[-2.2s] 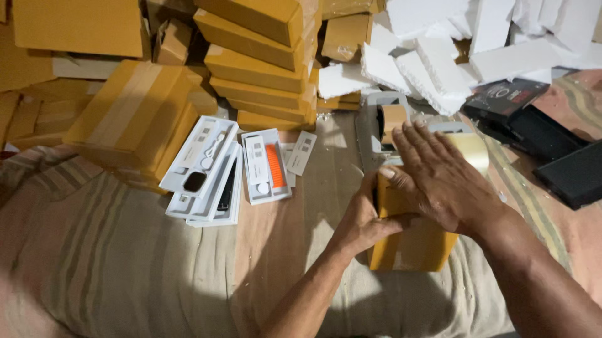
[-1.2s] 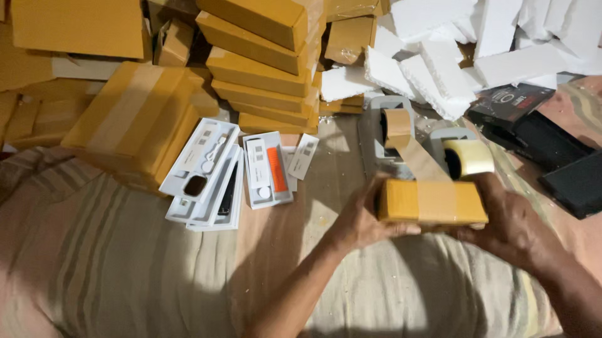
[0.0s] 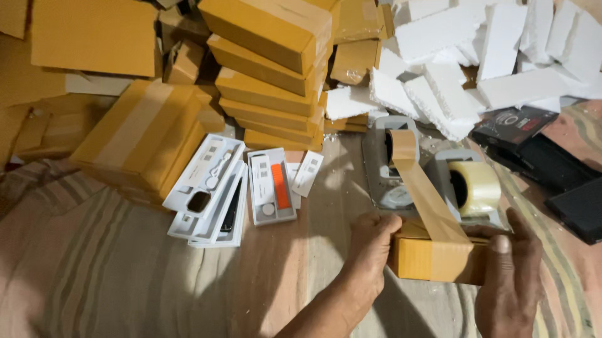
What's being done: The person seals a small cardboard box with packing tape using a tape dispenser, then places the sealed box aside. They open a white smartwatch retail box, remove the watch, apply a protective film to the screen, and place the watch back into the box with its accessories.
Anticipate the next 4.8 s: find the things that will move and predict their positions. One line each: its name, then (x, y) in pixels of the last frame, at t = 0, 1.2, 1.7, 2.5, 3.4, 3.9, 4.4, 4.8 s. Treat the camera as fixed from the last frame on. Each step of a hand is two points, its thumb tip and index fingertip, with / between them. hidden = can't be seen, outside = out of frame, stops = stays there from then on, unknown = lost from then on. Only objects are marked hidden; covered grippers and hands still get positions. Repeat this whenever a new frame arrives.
small cardboard box: (440, 252) (430, 258) (429, 263) (435, 256) (432, 254) (426, 252) (414, 244) (413, 245)
left hand: (398, 218)/(399, 222) (385, 215)/(388, 216) (393, 227)/(388, 204) (392, 216)/(374, 201) (390, 217)/(379, 195) (397, 227)/(375, 208) (395, 235)/(377, 206) (389, 230)/(377, 203)
right hand: (501, 238)/(512, 218) (467, 246)/(450, 254) (462, 246)/(454, 244) (472, 253)/(460, 239) (470, 256)/(458, 237) (462, 261)/(453, 235) (402, 300)/(436, 254) (370, 240)/(404, 186)

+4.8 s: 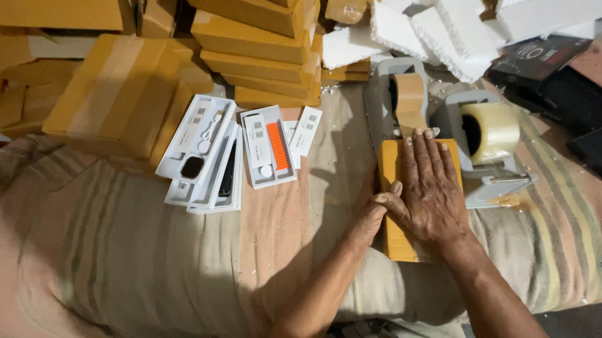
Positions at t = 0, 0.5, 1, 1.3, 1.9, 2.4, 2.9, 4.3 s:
small cardboard box: (420, 199) (422, 195) (422, 200) (424, 200) (426, 209) (432, 230) (430, 237) (422, 249)
left hand: (395, 184)/(381, 159) (397, 186)/(384, 157) (398, 188)/(381, 162) (397, 185)/(386, 159) (400, 164)/(390, 160) (416, 153)/(416, 159) (414, 151)/(410, 158) (418, 148)/(421, 154)
right hand: (374, 196)/(410, 137) (384, 248)/(418, 184) (391, 280)/(422, 216) (449, 277)/(481, 237) (419, 211)/(422, 203) (421, 225)/(432, 220) (420, 232)/(427, 227) (416, 254)/(437, 243)

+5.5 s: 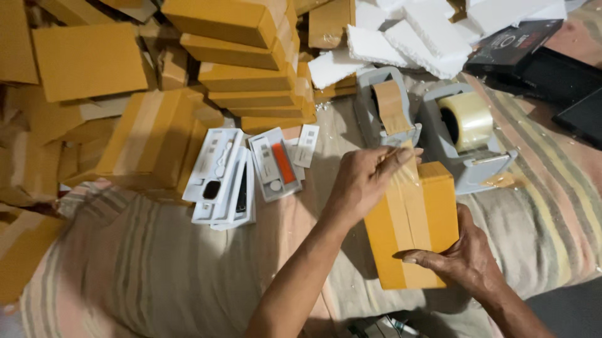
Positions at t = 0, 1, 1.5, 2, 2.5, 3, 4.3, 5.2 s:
small cardboard box: (413, 225) (422, 241) (417, 268) (414, 262) (410, 265) (424, 269) (432, 283) (456, 280)
left hand: (406, 157)/(411, 159) (422, 231)/(427, 210) (409, 213)/(411, 202) (427, 299)/(421, 261) (421, 267)/(418, 233) (417, 306)/(419, 238) (432, 313)/(420, 265) (441, 289)/(438, 279)
right hand: (413, 256)/(435, 213) (406, 260)/(439, 221) (436, 262)/(447, 250) (459, 262)/(451, 243) (472, 287)/(442, 251) (443, 270)/(448, 242) (445, 304)/(478, 240) outside/(561, 249)

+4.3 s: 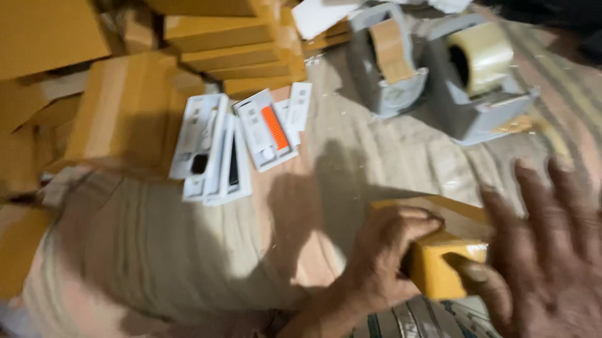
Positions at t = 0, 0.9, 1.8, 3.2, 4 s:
small cardboard box: (442, 242) (466, 234) (402, 197) (388, 186) (391, 187)
left hand: (443, 272)/(430, 224) (452, 247)/(450, 238) (380, 227)/(359, 213) (385, 123)/(376, 132) (370, 119)/(358, 141)
right hand: (457, 262)/(495, 193) outside/(586, 195) (425, 196)/(440, 158) (363, 270)/(384, 193) (388, 285)/(397, 218)

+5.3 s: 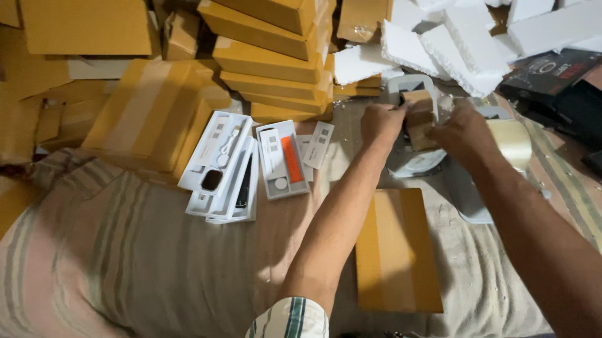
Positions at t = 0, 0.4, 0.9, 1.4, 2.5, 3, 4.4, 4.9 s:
small cardboard box: (397, 250) (397, 250) (397, 250) (397, 250) (397, 250) (397, 250) (410, 239) (413, 238)
short strip of brown tape: hidden (429, 148) (428, 158) (424, 174) (393, 188) (392, 182) (416, 198) (419, 219)
left hand: (416, 99)/(399, 116) (403, 123)/(391, 134) (413, 138)/(407, 152) (429, 152)/(418, 162) (376, 187)/(368, 178) (373, 187)/(368, 180) (398, 213)/(365, 182) (427, 248)/(375, 196)
right hand: (429, 132)/(454, 106) (439, 158)/(464, 144) (443, 163)/(454, 158) (432, 180)/(453, 174) (406, 188)/(398, 162) (398, 175)/(396, 143) (405, 219)/(438, 183) (418, 222)/(456, 189)

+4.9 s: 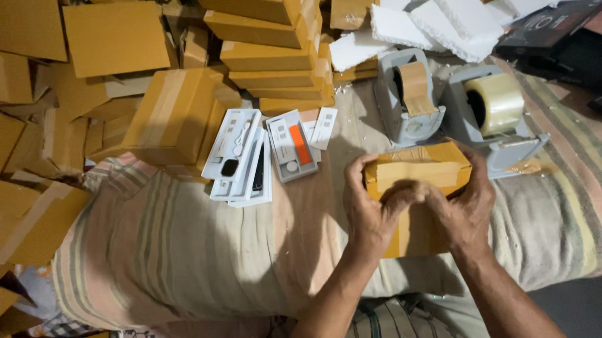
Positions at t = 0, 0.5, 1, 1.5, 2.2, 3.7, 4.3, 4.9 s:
small cardboard box: (416, 195) (417, 196) (415, 198) (423, 203) (428, 218) (446, 234) (438, 214) (439, 217)
short strip of brown tape: (418, 175) (417, 174) (413, 174) (435, 191) (424, 219) (439, 233) (434, 209) (436, 212)
left hand: (422, 195)/(373, 158) (406, 179)/(377, 161) (397, 188)/(378, 168) (415, 194)/(394, 181) (392, 223)/(372, 215) (387, 233)/(400, 211) (385, 231)/(394, 192) (413, 210)/(399, 195)
right hand: (419, 180)/(453, 145) (441, 166)/(455, 149) (415, 192)/(447, 148) (429, 202)/(459, 152) (460, 200)/(482, 172) (484, 222)/(507, 199) (499, 213)/(481, 181) (451, 206)/(473, 184)

